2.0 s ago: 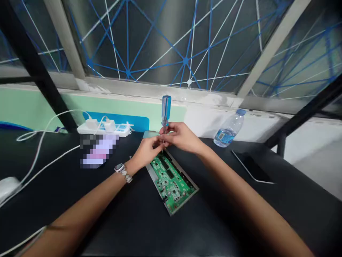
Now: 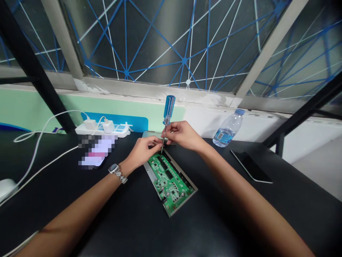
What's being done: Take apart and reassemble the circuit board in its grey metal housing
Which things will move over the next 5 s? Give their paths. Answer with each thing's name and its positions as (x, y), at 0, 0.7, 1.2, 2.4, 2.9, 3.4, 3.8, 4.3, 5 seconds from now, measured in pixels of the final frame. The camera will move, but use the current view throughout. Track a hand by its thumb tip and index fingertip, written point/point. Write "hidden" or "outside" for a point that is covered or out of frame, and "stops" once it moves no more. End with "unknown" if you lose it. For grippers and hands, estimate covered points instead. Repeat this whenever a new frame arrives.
blue-handled screwdriver: (166, 123) (169, 120) (198, 140) (201, 144) (195, 145) (196, 145) (194, 145) stops
small silver screw: hidden hidden (158, 161) (158, 155) (158, 154) (143, 147) (132, 157) (131, 157) hidden
left hand: (163, 145)/(164, 145) (160, 143)/(161, 144) (155, 160)/(157, 159) (155, 157)/(158, 157) (155, 156)/(156, 158) (141, 147)/(141, 149) (130, 156)/(131, 158) (130, 156)/(132, 155) (132, 158)/(134, 159)
right hand: (163, 136)/(165, 135) (164, 135)/(165, 136) (179, 146)/(190, 145) (180, 148)/(191, 146) (178, 147)/(186, 147) (183, 144)/(189, 146) (178, 148)/(185, 149) stops

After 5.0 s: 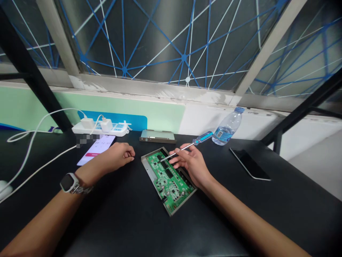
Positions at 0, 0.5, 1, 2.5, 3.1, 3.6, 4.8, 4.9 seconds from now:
blue-handled screwdriver: (193, 143) (195, 141) (186, 124) (162, 121) stops
left hand: (132, 157)/(133, 158) (150, 154)/(153, 154) (158, 148)/(162, 151) (158, 149)/(162, 148) (158, 148)/(160, 148) (158, 149)/(160, 148) (154, 150)/(159, 153) (155, 150)/(160, 152)
right hand: (176, 148)/(183, 148) (178, 147)/(184, 147) (171, 137)/(176, 138) (154, 136)/(158, 137) (158, 118)/(167, 124) (156, 120)/(166, 126) stops

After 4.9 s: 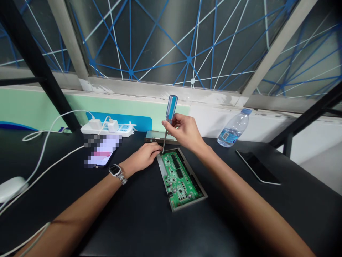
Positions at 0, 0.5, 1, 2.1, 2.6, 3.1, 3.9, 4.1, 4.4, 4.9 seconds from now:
left hand: (160, 151)/(165, 153) (159, 151)/(164, 154) (160, 151)/(164, 154) (165, 146)/(170, 145) (165, 146)/(170, 139) (166, 145)/(171, 143) (168, 146)/(169, 145) stops
right hand: (164, 122)/(171, 128) (164, 123)/(169, 127) (165, 122)/(163, 127) (162, 122)/(173, 127) (165, 122)/(171, 126) (164, 126)/(168, 127) (163, 135)/(165, 137) (163, 135)/(164, 137) (164, 135)/(163, 136) (162, 137)/(160, 137)

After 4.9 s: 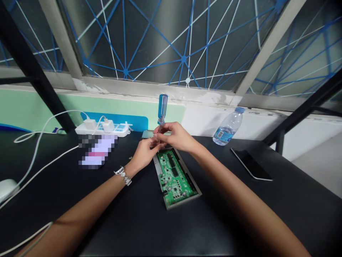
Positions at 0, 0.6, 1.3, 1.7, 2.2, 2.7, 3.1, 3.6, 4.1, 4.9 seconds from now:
blue-handled screwdriver: (161, 122) (161, 122) (161, 121) (160, 122) (161, 122) (160, 123) (162, 121) (161, 122) (162, 121) (190, 128)
left hand: (165, 145)/(165, 145) (164, 146)/(164, 145) (162, 145)/(162, 144) (165, 143)/(165, 144) (162, 146)/(162, 145) (164, 143)/(163, 144) (164, 145)/(164, 145) (163, 144)/(162, 145) (160, 145)/(161, 144) (156, 153)/(159, 151)
right hand: (157, 136)/(155, 136) (158, 135)/(161, 136) (159, 138)/(161, 136) (154, 138)/(155, 139) (159, 135)/(161, 134) (155, 138)/(155, 137) (158, 135)/(161, 134) (155, 137)/(156, 135) (159, 135)/(161, 134) (175, 136)/(176, 137)

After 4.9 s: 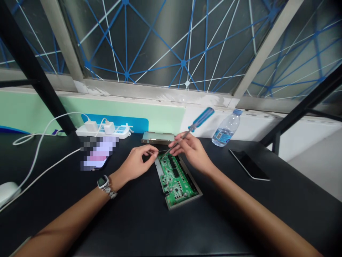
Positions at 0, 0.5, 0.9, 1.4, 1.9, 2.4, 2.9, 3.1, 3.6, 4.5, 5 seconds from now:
blue-handled screwdriver: (190, 130) (198, 143) (198, 144) (201, 144) (202, 144) (201, 145) (198, 145) stops
small silver screw: (161, 159) (161, 162) (162, 161) (161, 161) (162, 159) (155, 159) (138, 162) (138, 161) (140, 161) (145, 159) hidden
left hand: (157, 154)/(160, 153) (158, 164)/(160, 163) (160, 163)/(162, 164) (159, 163)/(160, 164) (161, 160)/(162, 161) (153, 159)/(154, 161) (136, 161)/(138, 162) (137, 161)/(138, 160) (138, 161)/(138, 162) (141, 160)/(143, 160) (152, 159)/(152, 161)
right hand: (176, 138)/(177, 139) (181, 150)/(188, 148) (181, 149)/(188, 148) (182, 149)/(190, 148) (183, 148)/(191, 147) (184, 148)/(191, 148) (182, 151)/(188, 150) stops

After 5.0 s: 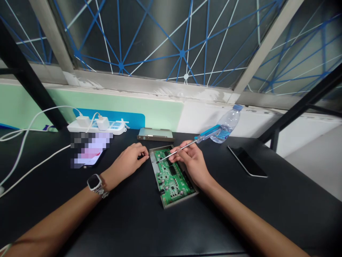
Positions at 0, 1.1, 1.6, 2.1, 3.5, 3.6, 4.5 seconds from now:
blue-handled screwdriver: (194, 141) (197, 139) (192, 145) (186, 159) (178, 141) stops
green circuit board: (171, 176) (171, 176) (171, 175) (167, 168) (158, 166) (159, 161) (161, 161)
grey metal housing tray: (172, 178) (172, 178) (172, 178) (169, 170) (167, 181) stops
left hand: (147, 156)/(147, 158) (134, 156)/(135, 158) (157, 148)/(160, 148) (151, 143)/(155, 144) (148, 135)/(153, 138) (149, 132)/(155, 133) (162, 148)/(161, 135)
right hand: (177, 149)/(183, 148) (182, 144)/(186, 144) (186, 141)/(190, 150) (184, 157)/(186, 158) (160, 159)/(166, 166) (161, 155)/(166, 163) (168, 170)/(170, 171)

